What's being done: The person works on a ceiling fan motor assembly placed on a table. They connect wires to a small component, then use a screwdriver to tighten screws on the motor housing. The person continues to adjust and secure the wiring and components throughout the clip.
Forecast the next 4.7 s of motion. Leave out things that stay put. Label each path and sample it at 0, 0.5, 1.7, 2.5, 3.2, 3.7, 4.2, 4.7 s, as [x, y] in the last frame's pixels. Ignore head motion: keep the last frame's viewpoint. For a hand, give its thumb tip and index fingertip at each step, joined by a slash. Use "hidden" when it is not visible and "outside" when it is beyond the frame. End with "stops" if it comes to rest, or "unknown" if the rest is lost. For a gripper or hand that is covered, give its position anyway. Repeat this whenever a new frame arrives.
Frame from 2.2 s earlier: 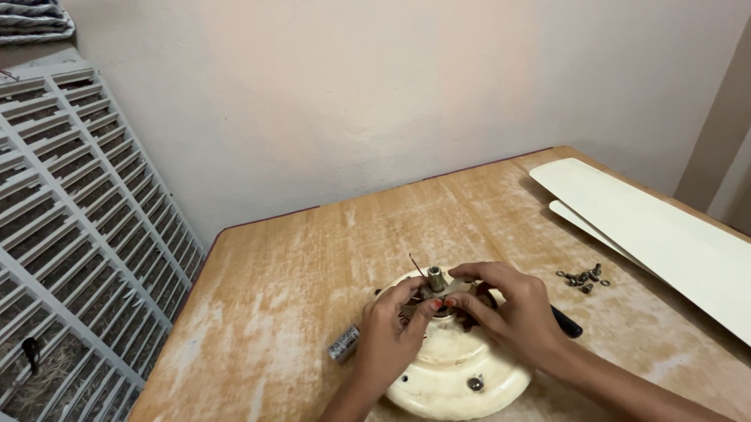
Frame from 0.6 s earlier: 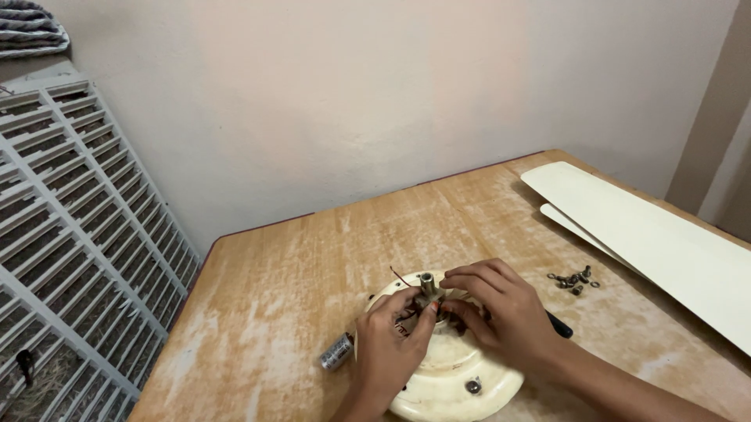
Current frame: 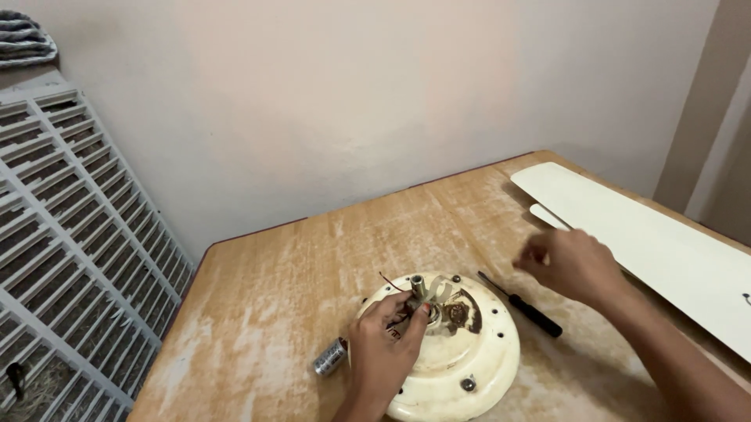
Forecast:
black-handled screwdriver: [521, 305] [538, 282] [554, 350] [539, 346] stops
right hand: [516, 268]/[523, 267] [523, 292]/[538, 286] [514, 356]/[546, 369] [498, 356]/[527, 360] [502, 360]/[509, 348] [505, 359]/[510, 349] stops

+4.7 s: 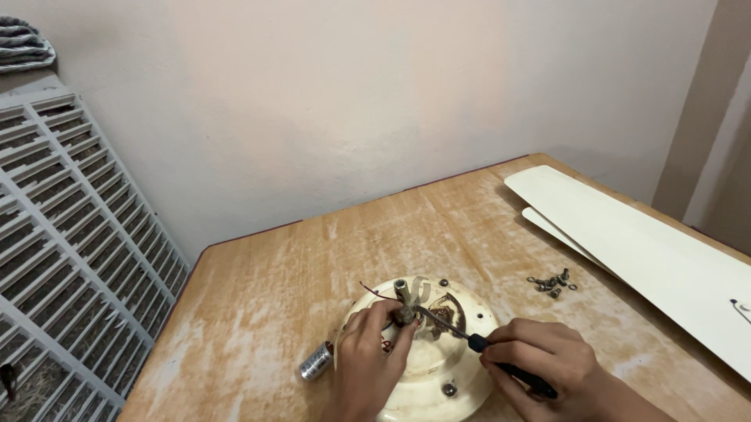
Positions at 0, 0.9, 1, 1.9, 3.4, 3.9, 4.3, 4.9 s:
right hand: [488, 366]/[487, 358] [489, 366]/[489, 358] [489, 365]/[488, 358] [489, 353]/[484, 336] [500, 350]/[489, 331] [494, 353]/[482, 336] [489, 353]/[481, 333] [486, 361]/[478, 333]

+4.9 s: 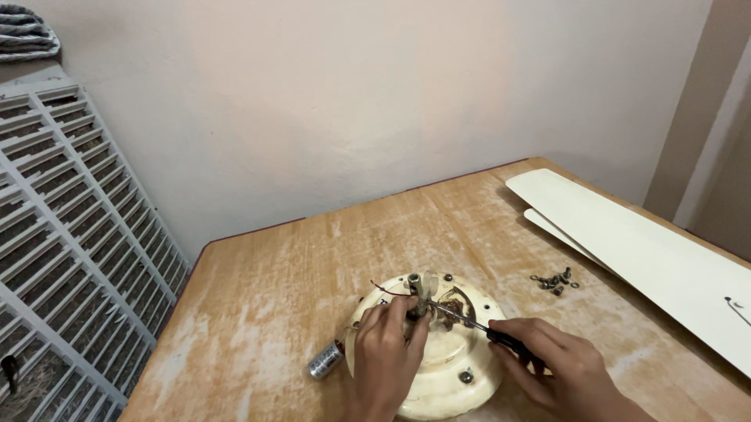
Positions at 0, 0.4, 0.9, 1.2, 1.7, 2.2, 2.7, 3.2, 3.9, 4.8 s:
black-handled screwdriver: [493, 334] [493, 332] [496, 327] [491, 327] [496, 327] [497, 326] [494, 313] [495, 313] [492, 322] [493, 319]
right hand: [502, 353]/[496, 326] [502, 348]/[496, 323] [505, 345]/[498, 324] [503, 344]/[494, 325] [506, 346]/[495, 322] [505, 341]/[496, 321] [503, 326]/[489, 305] [502, 323]/[490, 304] [500, 335]/[494, 315] [495, 329]/[490, 310]

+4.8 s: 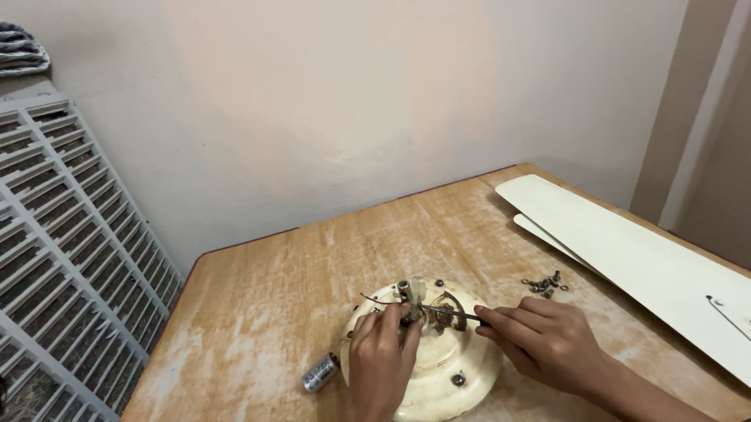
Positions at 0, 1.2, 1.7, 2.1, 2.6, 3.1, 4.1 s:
black-handled screwdriver: [483, 320] [486, 320] [483, 319] [479, 314] [480, 308] stops
right hand: [486, 329]/[480, 311] [506, 327]/[488, 311] [513, 326]/[482, 306] [499, 324]/[469, 308] [484, 318]/[477, 303] [481, 317]/[475, 299] [471, 299]/[478, 311]

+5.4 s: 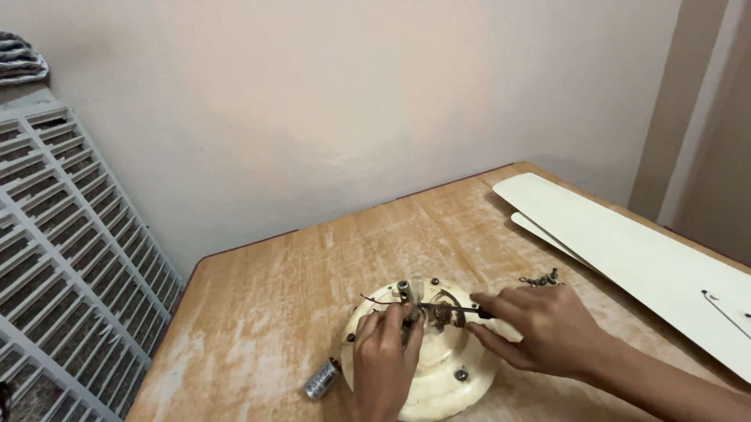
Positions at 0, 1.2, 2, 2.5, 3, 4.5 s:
black-handled screwdriver: [485, 312] [484, 315] [481, 313] [479, 302] [480, 297] [491, 309]
right hand: [478, 322]/[474, 301] [480, 325]/[481, 308] [498, 320]/[477, 309] [497, 295]/[472, 293] [496, 296]/[472, 286] [497, 318]/[484, 299]

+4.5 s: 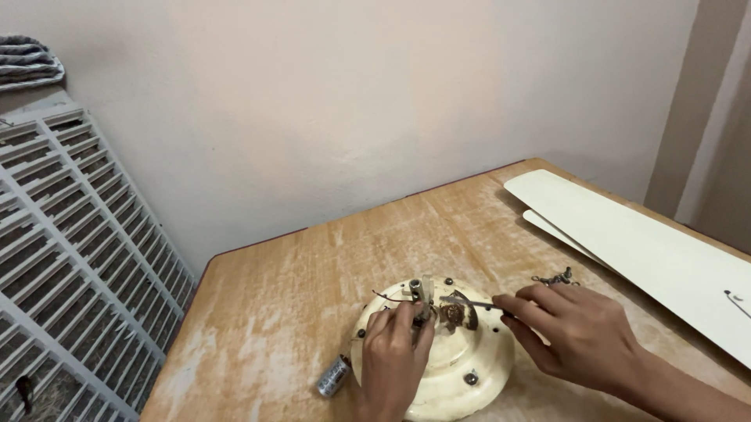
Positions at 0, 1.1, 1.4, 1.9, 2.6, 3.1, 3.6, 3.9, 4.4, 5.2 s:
black-handled screwdriver: [505, 308] [499, 311] [499, 308] [492, 302] [492, 310] [496, 313] [498, 316] [496, 312] [480, 304] [459, 311]
right hand: [511, 318]/[497, 298] [525, 314]/[493, 302] [522, 313]/[491, 301] [512, 307]/[486, 295] [506, 318]/[486, 304] [489, 329]/[489, 304] [499, 332]/[499, 317] [497, 327]/[501, 315] [458, 313]/[454, 303] [446, 321]/[435, 304]

